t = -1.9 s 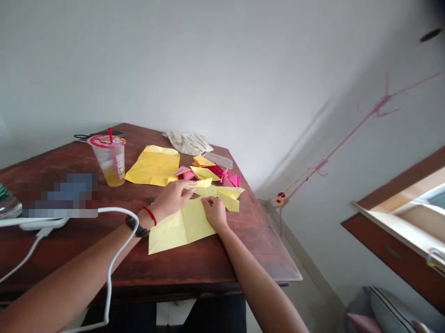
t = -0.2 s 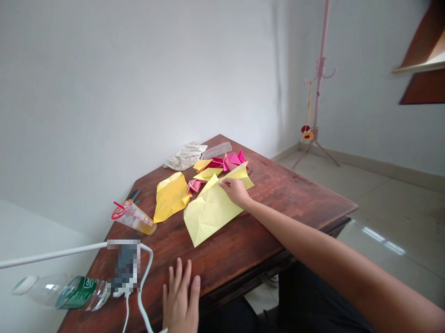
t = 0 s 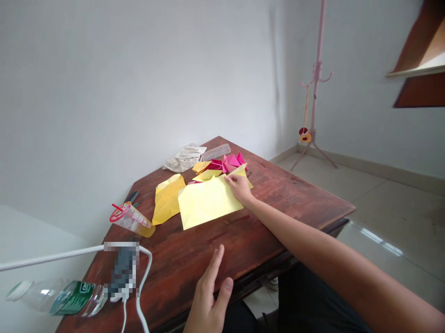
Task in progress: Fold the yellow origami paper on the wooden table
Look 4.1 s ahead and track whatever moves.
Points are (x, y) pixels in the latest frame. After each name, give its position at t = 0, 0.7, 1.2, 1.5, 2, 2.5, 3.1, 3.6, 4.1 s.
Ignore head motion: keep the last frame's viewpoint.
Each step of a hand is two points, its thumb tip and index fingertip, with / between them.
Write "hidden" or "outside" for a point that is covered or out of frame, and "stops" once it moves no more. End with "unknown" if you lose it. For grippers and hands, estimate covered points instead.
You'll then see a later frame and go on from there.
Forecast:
pale yellow creased origami sheet: (210, 201) (211, 188) (211, 190) (210, 193) (204, 189) (201, 185) (199, 184) (200, 190) (202, 196)
left hand: (224, 278)/(218, 249) (220, 207)/(217, 190) (207, 209)/(210, 194) (211, 212)/(215, 194) (202, 202)/(205, 196) (194, 200)/(202, 194) (196, 198)/(199, 196) (192, 199)/(189, 203) (194, 198)/(194, 195)
right hand: (225, 177)/(224, 183) (235, 170)/(234, 177) (233, 176)/(234, 183) (231, 179)/(233, 184) (231, 177)/(231, 179) (214, 192)/(216, 178) (217, 185)/(223, 188) (215, 190)/(225, 190) (213, 196)/(219, 192)

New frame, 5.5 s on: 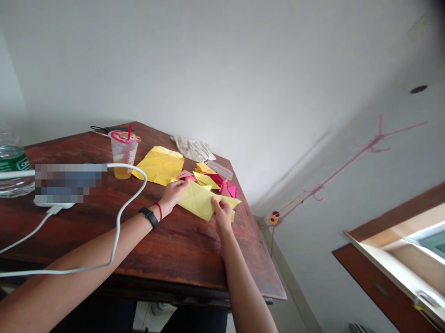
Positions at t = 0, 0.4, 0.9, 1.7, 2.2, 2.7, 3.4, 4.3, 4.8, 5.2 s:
pale yellow creased origami sheet: (197, 200) (197, 200) (197, 215) (189, 232) (190, 233) (190, 235) (191, 234) (191, 235) (197, 231) (197, 233)
right hand: (214, 198)/(211, 201) (214, 198)/(211, 201) (213, 198)/(209, 203) (196, 204)/(196, 208) (196, 206)/(196, 209) (195, 206)/(197, 210) (196, 208)/(198, 210) (196, 207)/(197, 210) (202, 209)/(201, 210) (203, 210)/(201, 211)

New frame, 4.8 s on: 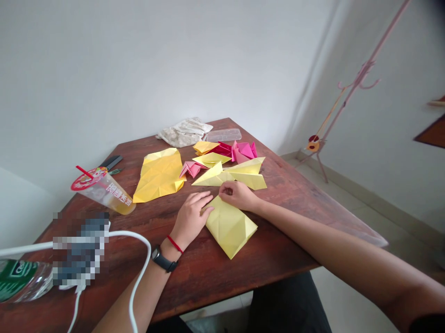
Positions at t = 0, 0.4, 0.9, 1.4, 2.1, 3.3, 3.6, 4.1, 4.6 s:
pale yellow creased origami sheet: (229, 226) (232, 226) (229, 222) (221, 223) (221, 222) (222, 221) (224, 215) stops
left hand: (212, 206)/(217, 199) (225, 227)/(237, 213) (255, 277)/(262, 244) (209, 218)/(218, 210) (201, 208)/(202, 203) (221, 259)/(212, 203) (213, 219)/(209, 188) (208, 208)/(210, 197) (207, 212)/(209, 194)
right hand: (222, 197)/(221, 199) (225, 197)/(224, 199) (225, 196)/(223, 198) (226, 195)/(224, 198) (225, 194)/(223, 197) (225, 194)/(224, 197) (223, 185)/(222, 188) (218, 188)/(219, 185) (217, 191)/(223, 185)

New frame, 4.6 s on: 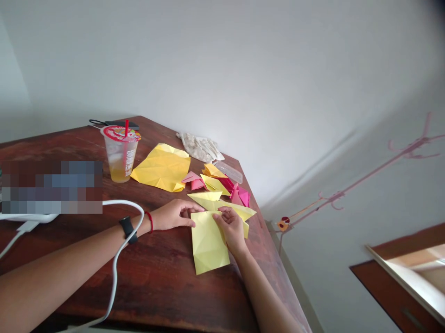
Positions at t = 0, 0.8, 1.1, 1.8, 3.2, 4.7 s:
pale yellow creased origami sheet: (210, 241) (213, 240) (212, 206) (181, 228) (172, 228) (173, 226)
left hand: (198, 227)/(206, 212) (198, 230)/(201, 219) (193, 207)/(195, 208) (182, 276)/(185, 275) (168, 250)/(170, 261) (170, 250)/(178, 254)
right hand: (215, 215)/(220, 212) (219, 213)/(224, 218) (220, 230)/(220, 233) (198, 267)/(185, 272) (194, 235)/(187, 232) (194, 234)/(186, 234)

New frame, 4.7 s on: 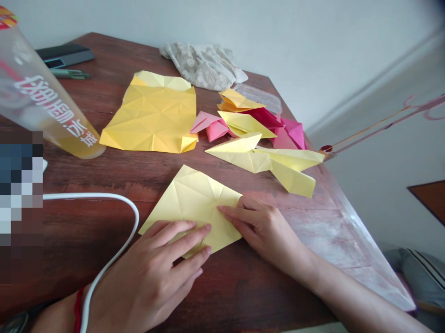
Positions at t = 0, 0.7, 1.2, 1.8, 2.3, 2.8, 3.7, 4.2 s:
pale yellow creased origami sheet: (195, 211) (195, 210) (200, 212) (203, 212) stops
left hand: (199, 264)/(214, 257) (204, 259)/(216, 257) (196, 253)/(214, 223) (201, 252)/(213, 234) (199, 264)/(216, 218) (198, 268)/(217, 215) (197, 270)/(218, 220) (201, 255)/(216, 217)

